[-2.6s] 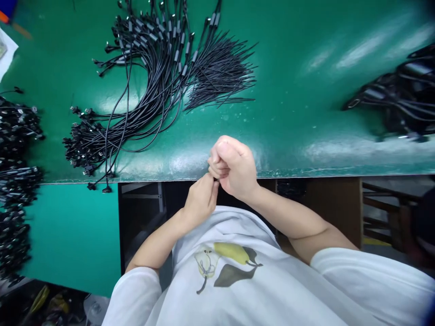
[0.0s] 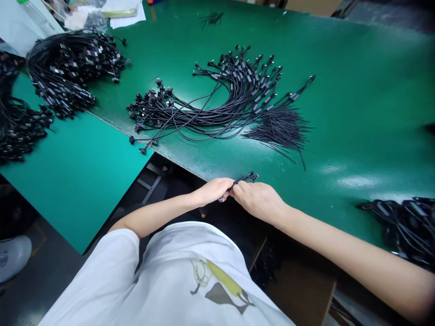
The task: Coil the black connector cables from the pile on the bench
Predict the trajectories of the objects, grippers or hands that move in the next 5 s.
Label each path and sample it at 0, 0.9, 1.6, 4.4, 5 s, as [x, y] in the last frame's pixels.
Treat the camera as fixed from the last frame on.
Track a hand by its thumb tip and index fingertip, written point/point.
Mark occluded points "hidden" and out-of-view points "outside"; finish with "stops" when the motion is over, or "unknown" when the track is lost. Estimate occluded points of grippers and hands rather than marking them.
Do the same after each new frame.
black connector cable: hidden hidden hidden [290, 93] [226, 159]
left hand: [233, 183]/[235, 192] [231, 197]/[234, 204] [241, 183]/[247, 174] [182, 153]/[183, 156] [205, 168]/[206, 174]
right hand: [234, 189]/[239, 194] [242, 181]/[242, 192] [237, 183]/[239, 195] unknown

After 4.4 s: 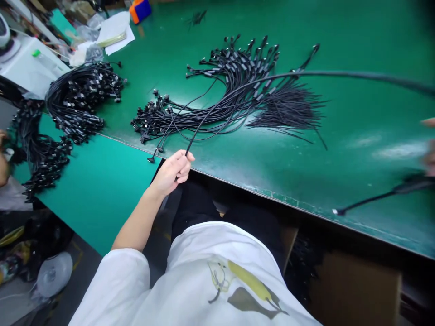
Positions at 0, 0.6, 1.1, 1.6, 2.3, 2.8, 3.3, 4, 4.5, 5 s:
black connector cable: [285, 75] [232, 154] [252, 161] [226, 145] [232, 189] [252, 175] [242, 180] [256, 186] [264, 184] [255, 176]
left hand: [186, 156]/[188, 159] [211, 166]/[214, 172] [220, 175]/[226, 185] [204, 156]/[215, 152] [236, 167]/[241, 171] [242, 171]/[238, 188] [254, 200]/[241, 192] [255, 178]/[257, 199] [258, 180]/[261, 195] [261, 172]/[257, 185]

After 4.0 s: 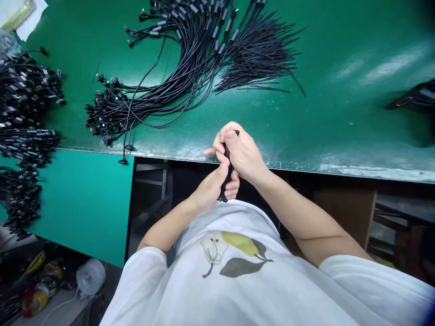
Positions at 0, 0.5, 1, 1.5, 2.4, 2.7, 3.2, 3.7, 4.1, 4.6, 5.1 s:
black connector cable: [227, 167] [235, 162] [227, 154] [223, 156] [221, 174] [224, 173] [220, 159] [222, 159] [216, 157] [227, 163] [219, 153]
black twist tie: [298, 83] [298, 83] [300, 82] [217, 155] hidden hidden hidden hidden hidden hidden hidden
left hand: [225, 158]/[234, 178] [231, 158]/[238, 172] [231, 148]/[232, 162] [231, 155]/[231, 156] [224, 171]/[218, 179] [230, 173]/[222, 181] [218, 163]/[222, 165] [219, 162]/[227, 161] [222, 161]/[226, 165] [219, 168]/[232, 181] [219, 156]/[226, 141]
right hand: [232, 125]/[225, 139] [247, 128]/[237, 138] [314, 90]/[316, 94] [238, 161]/[230, 161] [223, 179]/[221, 176] [227, 178]/[233, 176] [226, 161]/[228, 166] [222, 153]/[226, 163] [230, 160]/[232, 166] [227, 153]/[234, 163] [220, 151]/[229, 160]

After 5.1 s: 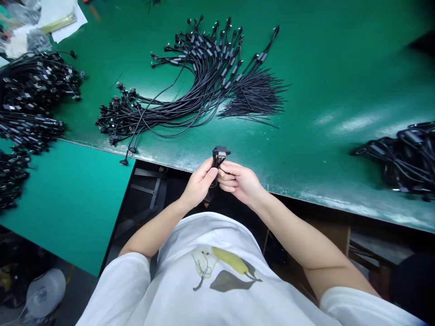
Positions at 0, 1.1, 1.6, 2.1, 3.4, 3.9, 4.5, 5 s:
black connector cable: [217, 167] [233, 162] outside hidden hidden hidden hidden hidden
black connector cable: [173, 81] [173, 81] [173, 81] [173, 81] [205, 150] [191, 149] [186, 139] [202, 166]
left hand: [218, 169]/[225, 158] [243, 158]/[249, 159] [198, 160]/[201, 158] [144, 150]/[141, 141] [171, 157]/[182, 153] [160, 164]/[169, 169] [165, 149]/[173, 144] [200, 174]/[208, 173]
right hand: [219, 165]/[225, 174] [243, 177]/[238, 169] outside [251, 137]/[242, 132] [226, 161]/[217, 162] [255, 152]/[252, 143] [248, 187]/[238, 191] [214, 166]/[214, 169]

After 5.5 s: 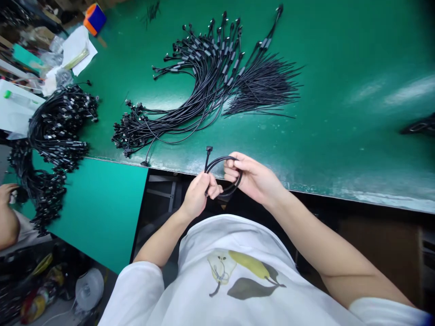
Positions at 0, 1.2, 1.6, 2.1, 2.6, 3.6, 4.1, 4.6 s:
black connector cable: [223, 172] [225, 181] [234, 180] [232, 177] [233, 176] [240, 180] [240, 171] [227, 160]
black twist tie: [279, 114] [279, 114] [279, 114] [279, 114] [279, 114] [279, 114] [279, 114] [300, 117]
left hand: [210, 172]/[214, 187] [209, 188]/[233, 197] [230, 196]/[234, 191] [243, 200]/[240, 180] [241, 187]/[237, 195] [238, 168]/[242, 187] [247, 172]/[244, 179] [234, 153]/[235, 158]
right hand: [230, 163]/[232, 165] [223, 138]/[231, 156] [231, 128]/[237, 149] [232, 139]/[238, 151] [244, 135]/[229, 146] [254, 122]/[249, 145] [252, 134]/[240, 145] [304, 117]/[310, 119]

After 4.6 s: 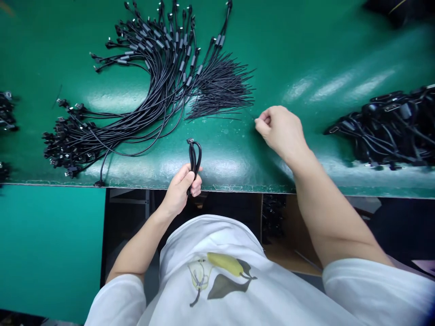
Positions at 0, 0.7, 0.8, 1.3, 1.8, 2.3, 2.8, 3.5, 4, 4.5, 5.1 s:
black connector cable: [194, 166] [197, 175] [195, 177] [200, 189] [187, 179] [185, 198] [184, 211] [192, 194] [193, 197] [195, 185] [198, 186]
left hand: [198, 170]/[201, 171] [196, 180]/[201, 170] [196, 182]/[203, 175] [200, 198]/[209, 196] [185, 183]/[188, 186] [188, 208]/[198, 217] [181, 220]/[197, 228] [196, 219]/[201, 187] [196, 210]/[199, 190] [191, 198]/[190, 175] [198, 194]/[196, 179]
right hand: [258, 122]/[262, 125] [200, 195]/[190, 190] [197, 199]/[193, 191] [203, 201]/[209, 199] [192, 186]/[195, 186] [191, 182]/[198, 188] [194, 191]/[199, 196] [195, 195]/[203, 202] [194, 196]/[200, 187] [202, 189]/[206, 187] [205, 193]/[213, 197]

